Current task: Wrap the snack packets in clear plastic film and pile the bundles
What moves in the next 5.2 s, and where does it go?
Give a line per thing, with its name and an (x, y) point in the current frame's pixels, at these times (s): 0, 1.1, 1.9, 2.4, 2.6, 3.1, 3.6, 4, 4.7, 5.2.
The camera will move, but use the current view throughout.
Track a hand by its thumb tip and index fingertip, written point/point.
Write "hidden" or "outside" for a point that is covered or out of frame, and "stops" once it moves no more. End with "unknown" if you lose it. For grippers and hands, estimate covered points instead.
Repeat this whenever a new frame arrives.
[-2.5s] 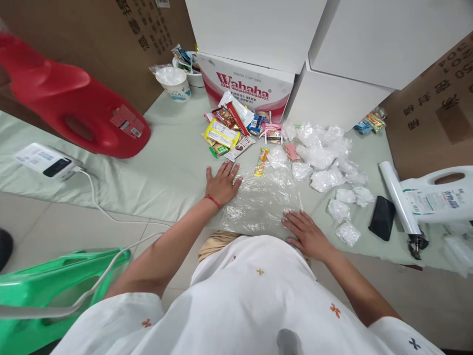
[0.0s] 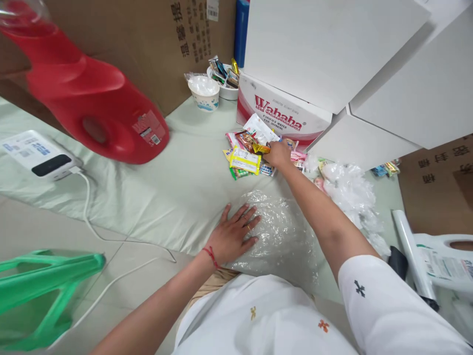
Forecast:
clear plastic film sheet: (277, 235) (276, 241) (277, 229) (262, 224) (260, 226) (264, 229) (268, 235) (270, 238) (278, 250) (282, 245)
narrow yellow snack bar: (261, 149) (267, 226) (279, 216) (271, 219) (270, 228) (266, 223) (276, 228) (277, 228) (276, 242) (275, 241)
red and white snack packet: (265, 168) (265, 236) (277, 236) (276, 239) (276, 244) (275, 238) (276, 244) (278, 245) (281, 257) (287, 250)
left hand: (257, 238)/(262, 219) (247, 249)/(256, 233) (240, 234)/(238, 236) (242, 233)/(242, 235) (239, 227)/(238, 234) (243, 235)/(250, 228) (267, 228)/(267, 231) (265, 230)/(264, 233) (265, 274)/(271, 257) (267, 265)/(275, 251)
right hand: (265, 156)/(268, 150) (273, 232)/(271, 220) (321, 239)/(315, 240) (270, 240)/(268, 219) (277, 235)/(266, 229) (270, 218)/(269, 220) (272, 209)/(269, 199) (275, 217)/(274, 219) (301, 256)/(296, 263) (302, 228)/(302, 232)

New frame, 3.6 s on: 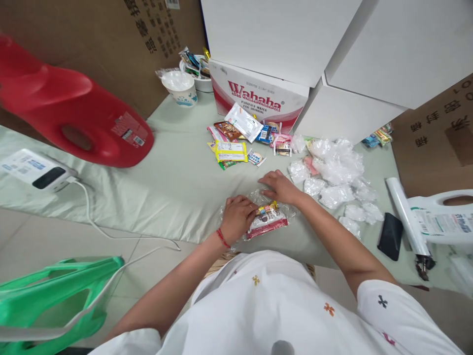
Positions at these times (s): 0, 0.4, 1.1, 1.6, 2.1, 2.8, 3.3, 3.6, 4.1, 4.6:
clear plastic film sheet: (260, 216) (261, 217) (269, 228) (274, 223) (264, 232) (269, 224) (267, 222) (270, 224) (279, 213) (284, 216)
narrow yellow snack bar: (266, 208) (266, 207) (266, 220) (266, 220) (264, 221) (271, 213) (268, 215) (270, 217) (276, 213) (282, 217)
red and white snack packet: (267, 222) (267, 222) (272, 232) (278, 227) (266, 238) (268, 235) (268, 230) (271, 234) (283, 220) (287, 222)
left hand: (257, 209)/(258, 212) (255, 211)/(256, 214) (259, 249)/(264, 235) (262, 242)/(269, 229) (247, 255)/(261, 236) (265, 232)/(269, 236) (266, 224)/(263, 209) (269, 224)/(265, 217) (275, 215)/(271, 214) (278, 220)/(275, 217)
right hand: (262, 192)/(258, 183) (263, 198)/(263, 200) (292, 230)/(287, 236) (292, 205)/(293, 209) (269, 226)/(263, 227) (270, 226)/(265, 227) (266, 235)/(268, 224) (277, 227)/(275, 223) (296, 227)/(288, 230) (300, 216)/(293, 211)

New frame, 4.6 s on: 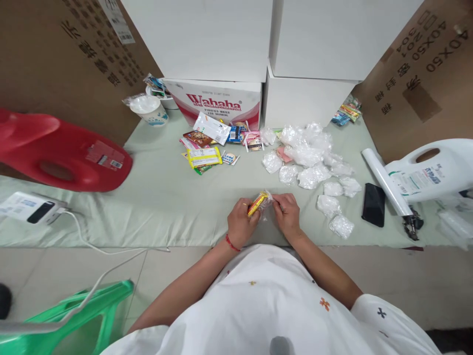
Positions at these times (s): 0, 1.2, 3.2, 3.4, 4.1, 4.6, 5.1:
clear plastic film sheet: (260, 205) (255, 204) (348, 134) (338, 133) (340, 114) stops
narrow yellow snack bar: (256, 205) (246, 200) (341, 137) (332, 134) (336, 115) hidden hidden
red and white snack packet: (262, 209) (256, 203) (350, 135) (340, 133) hidden hidden hidden
roll of plastic film: (386, 181) (386, 181) (386, 181) (386, 181) (382, 177) (380, 174) (364, 164)
left hand: (256, 209)/(254, 207) (252, 197)/(247, 203) (232, 206)/(230, 204) (235, 210)/(236, 208) (236, 209)/(238, 207) stops
right hand: (274, 201)/(268, 198) (257, 211)/(259, 212) (349, 135)/(349, 136) (345, 139)/(346, 138) (340, 120)/(343, 118) (390, 198)/(397, 198) (370, 179)/(374, 180)

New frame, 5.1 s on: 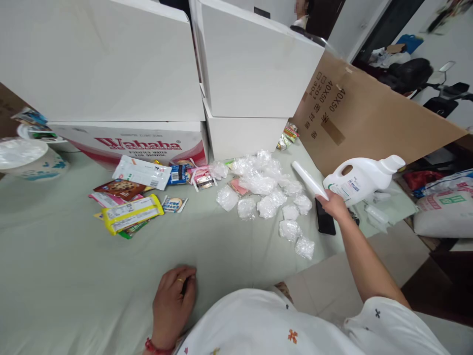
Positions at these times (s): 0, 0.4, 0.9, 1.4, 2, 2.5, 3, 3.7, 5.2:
roll of plastic film: (311, 183) (293, 160) (307, 160) (322, 184) (322, 189) stops
crumpled clear film piece: hidden hidden hidden hidden (246, 214) (209, 252) (205, 252) (205, 253) (200, 254)
white paper cup with blue print: (31, 161) (31, 161) (31, 161) (31, 161) (31, 161) (31, 161) (31, 161) (31, 161) (201, 204)
left hand: (192, 277)/(196, 272) (192, 276)/(196, 273) (192, 276)/(197, 273) (181, 284)/(186, 280) (186, 289)/(195, 286) (209, 259)/(207, 264) (200, 263)/(200, 278) (209, 262)/(208, 257) (189, 222)/(193, 229)
right hand: (318, 196)/(321, 196) (295, 169)/(297, 171) (310, 174)/(316, 173) (320, 196)/(320, 192) (252, 209)/(258, 208) (238, 243)/(239, 240) (222, 249)/(226, 249) (218, 255)/(218, 241) (231, 220)/(228, 217)

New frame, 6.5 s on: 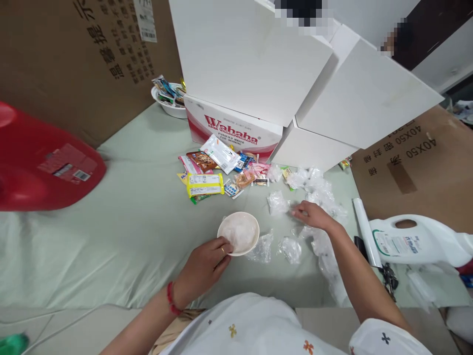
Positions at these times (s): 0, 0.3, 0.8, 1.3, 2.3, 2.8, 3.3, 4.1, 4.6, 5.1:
white paper cup with blue print: (239, 234) (242, 231) (240, 234) (237, 234) (244, 245) (233, 245) (235, 252) (247, 255) (240, 252) (241, 254)
round wad of white plastic film: (239, 233) (240, 230) (240, 233) (236, 235) (243, 241) (233, 241) (233, 244) (236, 251) (274, 213) (279, 210)
green and tan snack packet: (289, 178) (289, 178) (289, 178) (289, 178) (242, 161) (232, 169) stops
left hand: (226, 254)/(233, 256) (231, 251)/(236, 254) (228, 253)/(235, 255) (226, 253)/(233, 254) (226, 265)/(232, 271) (217, 267)/(224, 272) (220, 274)/(227, 277) (229, 275)/(243, 273) (216, 264)/(227, 263) (220, 272)/(227, 272)
right hand: (294, 210)/(293, 211) (308, 176)/(315, 172) (324, 170)/(324, 171) unknown

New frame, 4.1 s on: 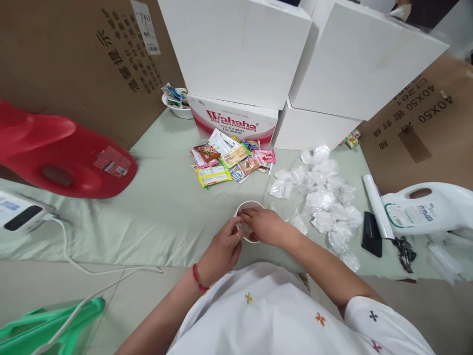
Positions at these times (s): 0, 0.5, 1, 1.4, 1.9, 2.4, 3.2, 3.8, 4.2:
crumpled clear film piece: (269, 224) (269, 224) (269, 224) (269, 224) (269, 224) (269, 224) (252, 222) (255, 228) (264, 222)
white paper cup with blue print: (250, 221) (246, 220) (245, 220) (312, 199) (381, 123) hidden hidden hidden hidden
round wad of white plastic film: (246, 227) (273, 188) (281, 188) stops
left hand: (237, 239)/(249, 237) (227, 232)/(235, 231) (229, 236)/(235, 236) (247, 235)/(254, 228) (237, 225)/(239, 223) (236, 225)/(227, 236) (246, 220)/(243, 220) (232, 219)/(230, 223) (256, 228)/(251, 231)
right hand: (246, 233)/(234, 220) (273, 197)/(270, 186) (289, 201)/(286, 184) (325, 221)/(316, 219) (382, 140)/(393, 133) (326, 218)/(321, 218) (270, 222)/(269, 227) (270, 211)/(270, 219) (274, 209)/(275, 217)

